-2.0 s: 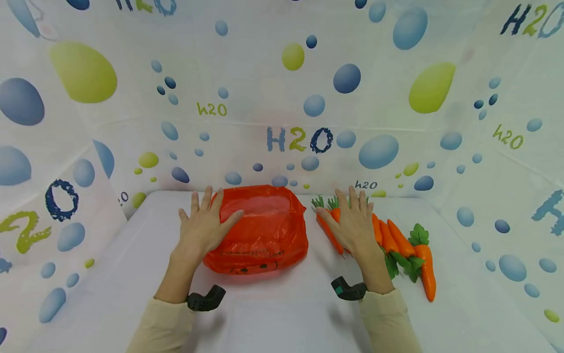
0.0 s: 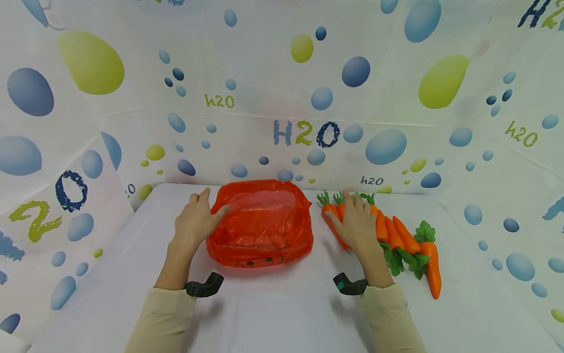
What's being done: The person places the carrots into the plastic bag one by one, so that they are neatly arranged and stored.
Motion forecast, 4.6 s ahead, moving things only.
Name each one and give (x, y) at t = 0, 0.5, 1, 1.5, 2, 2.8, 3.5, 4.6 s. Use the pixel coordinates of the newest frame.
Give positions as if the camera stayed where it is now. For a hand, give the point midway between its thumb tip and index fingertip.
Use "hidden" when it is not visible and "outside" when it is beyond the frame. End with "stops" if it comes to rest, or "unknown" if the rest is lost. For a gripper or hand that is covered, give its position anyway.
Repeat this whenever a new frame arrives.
orange carrot with thin green stems: (335, 224) (335, 224) (335, 224) (335, 224) (335, 224) (332, 222) (332, 222) (329, 200)
left hand: (210, 199) (210, 203) (208, 208) (208, 209) (207, 209) (208, 209) (214, 209) (216, 209)
right hand: (329, 202) (328, 206) (328, 210) (328, 215) (328, 221) (327, 232) (326, 237) (325, 215)

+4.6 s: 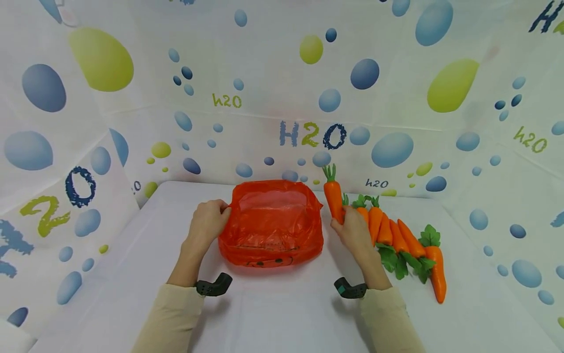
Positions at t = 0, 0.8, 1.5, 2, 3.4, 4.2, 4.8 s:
orange carrot with thin green stems: (335, 202) (327, 185) (293, 174) (274, 179) (278, 214) stops
right hand: (330, 216) (324, 201) (294, 187) (279, 193) (285, 218) (277, 217) (276, 221)

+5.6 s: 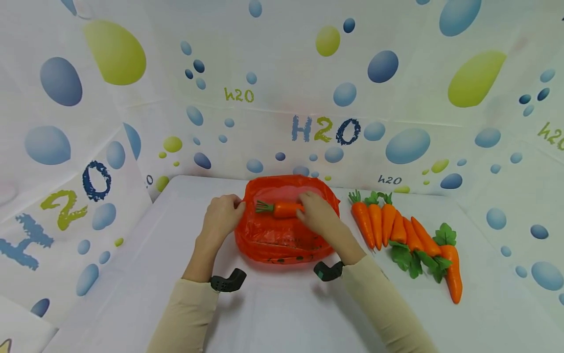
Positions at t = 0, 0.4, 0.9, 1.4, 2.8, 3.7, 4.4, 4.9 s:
right hand: (290, 208) (294, 205) (306, 197) (326, 190) (354, 207) (351, 219) (350, 221) (350, 214)

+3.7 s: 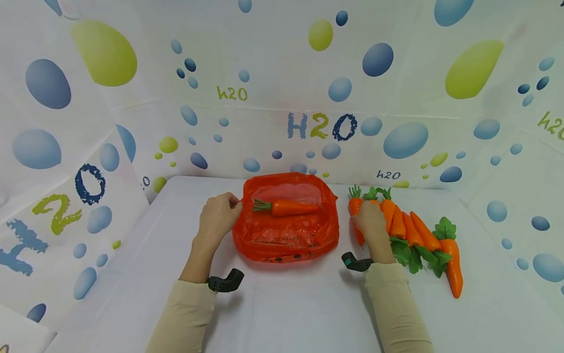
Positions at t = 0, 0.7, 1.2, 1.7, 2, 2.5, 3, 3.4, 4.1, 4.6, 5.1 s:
orange carrot with thin green stems: (357, 217) (356, 214) (358, 209) (358, 203) (358, 198) (358, 189) (357, 179) (358, 172) (350, 166) (337, 168) (320, 179)
right hand: (350, 216) (348, 218) (348, 211) (350, 205) (351, 199) (352, 188) (352, 179) (351, 171) (344, 164) (331, 165) (313, 173)

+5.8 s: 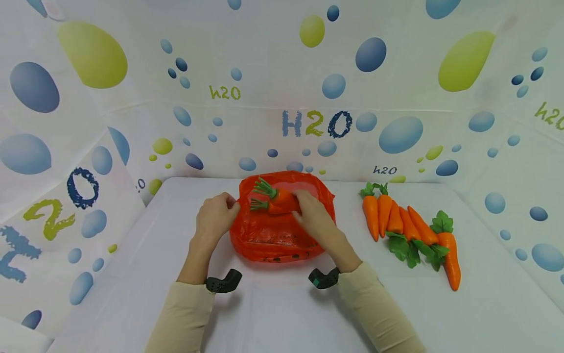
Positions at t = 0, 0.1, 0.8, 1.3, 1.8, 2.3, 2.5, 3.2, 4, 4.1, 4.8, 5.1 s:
orange carrot with thin green stems: (287, 201) (286, 204) (286, 211) (284, 219) (284, 220) (284, 219) (284, 218) (289, 217) stops
right hand: (285, 203) (285, 205) (287, 220) (286, 223) (286, 222) (286, 222) (286, 221) (288, 213) (303, 191) (306, 190) (319, 185) (323, 185)

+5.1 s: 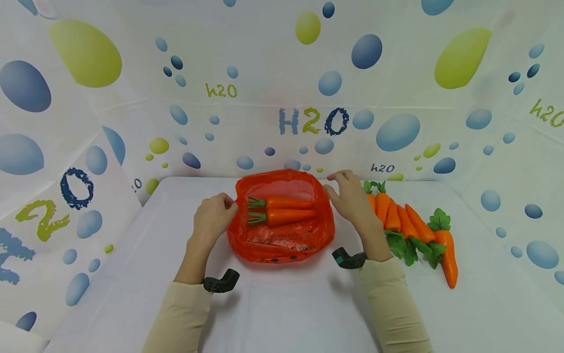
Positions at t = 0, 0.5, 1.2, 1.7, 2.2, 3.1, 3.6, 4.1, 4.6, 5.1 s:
orange carrot with leafy top: (372, 205) hidden hidden hidden hidden (364, 214) (362, 211) (360, 208) (359, 203) (358, 198)
right hand: (320, 183) (331, 186) (341, 194) (347, 197) (351, 202) (357, 206) unknown

